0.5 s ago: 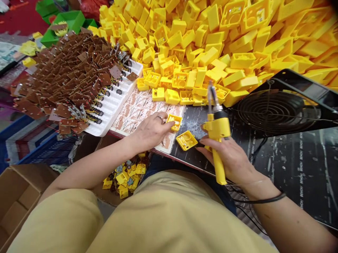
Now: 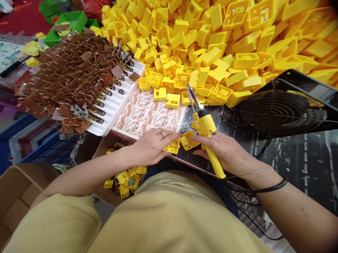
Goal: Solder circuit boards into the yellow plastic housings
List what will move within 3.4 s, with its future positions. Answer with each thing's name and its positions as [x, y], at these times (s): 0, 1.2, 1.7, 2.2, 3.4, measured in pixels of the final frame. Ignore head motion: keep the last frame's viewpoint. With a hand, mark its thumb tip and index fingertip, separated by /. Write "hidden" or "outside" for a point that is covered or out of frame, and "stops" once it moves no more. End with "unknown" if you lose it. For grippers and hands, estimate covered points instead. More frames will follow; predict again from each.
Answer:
yellow soldering gun: [206, 130] [243, 149] hidden hidden [229, 129]
yellow plastic housing: [189, 141] [219, 146] [200, 143] stops
yellow plastic housing: [172, 145] [204, 149] [183, 142] stops
brown circuit board with wires: hidden [129, 78] [154, 99] [191, 130] [188, 159]
left hand: [169, 151]/[178, 134] [201, 144]/[200, 142] [128, 81]/[129, 82] [186, 140]/[181, 136] [175, 137]/[180, 127]
right hand: [195, 150]/[191, 139] [220, 157]/[223, 148] unknown

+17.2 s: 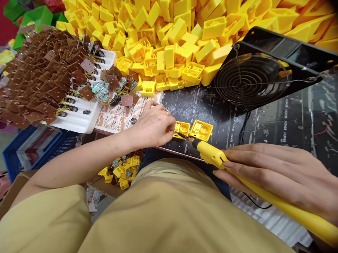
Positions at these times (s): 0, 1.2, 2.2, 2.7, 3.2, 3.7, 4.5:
yellow soldering gun: [214, 156] [229, 145] [250, 141] [265, 137] [218, 120] [203, 120] [204, 119]
yellow plastic housing: [201, 131] [201, 131] [201, 131] [201, 131] [199, 131] [186, 131] [187, 133]
yellow plastic housing: [182, 130] [182, 130] [182, 130] [182, 130] [147, 143] hidden hidden
yellow plastic housing: [167, 129] [167, 129] [167, 127] [167, 126] [131, 146] hidden hidden
yellow plastic housing: [148, 89] [148, 89] [148, 89] [148, 89] [148, 89] [151, 85] [166, 131]
left hand: [171, 129]/[167, 133] [168, 120]/[168, 123] [173, 122]/[171, 125] [172, 122]/[174, 117] [133, 150]/[139, 141] [157, 96]/[161, 86] [163, 132]/[163, 113]
right hand: [222, 170]/[226, 169] [235, 156]/[257, 138] unknown

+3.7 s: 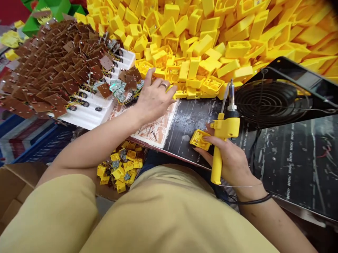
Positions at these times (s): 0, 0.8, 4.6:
yellow soldering gun: [224, 132] [225, 131] [235, 156]
yellow plastic housing: [170, 90] [182, 138] [183, 134]
left hand: [176, 101]/[181, 93] [181, 139]/[181, 120] [178, 126]/[176, 129]
right hand: [198, 147]/[203, 138] [201, 151]/[204, 140] [237, 168]/[252, 150]

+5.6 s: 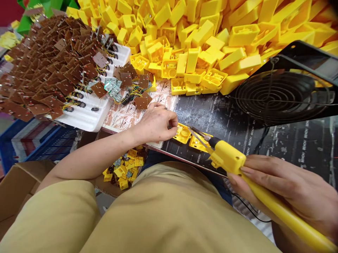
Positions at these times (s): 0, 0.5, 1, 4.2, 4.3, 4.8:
yellow soldering gun: [228, 159] [250, 138] [219, 123] [244, 163] stops
yellow plastic housing: [200, 142] [200, 142] [189, 133] [192, 134] stops
yellow plastic housing: [182, 134] [182, 134] [182, 134] [179, 129] [172, 121] [174, 132]
left hand: [174, 128]/[173, 130] [156, 93]/[155, 87] [155, 45]/[155, 41] [183, 129]/[181, 130] [182, 133]/[180, 133] [183, 133]/[182, 133]
right hand: [234, 171]/[243, 175] [216, 158]/[218, 146] [191, 143]/[196, 131] [244, 180]/[260, 179] [245, 178]/[264, 169] [251, 174]/[286, 160]

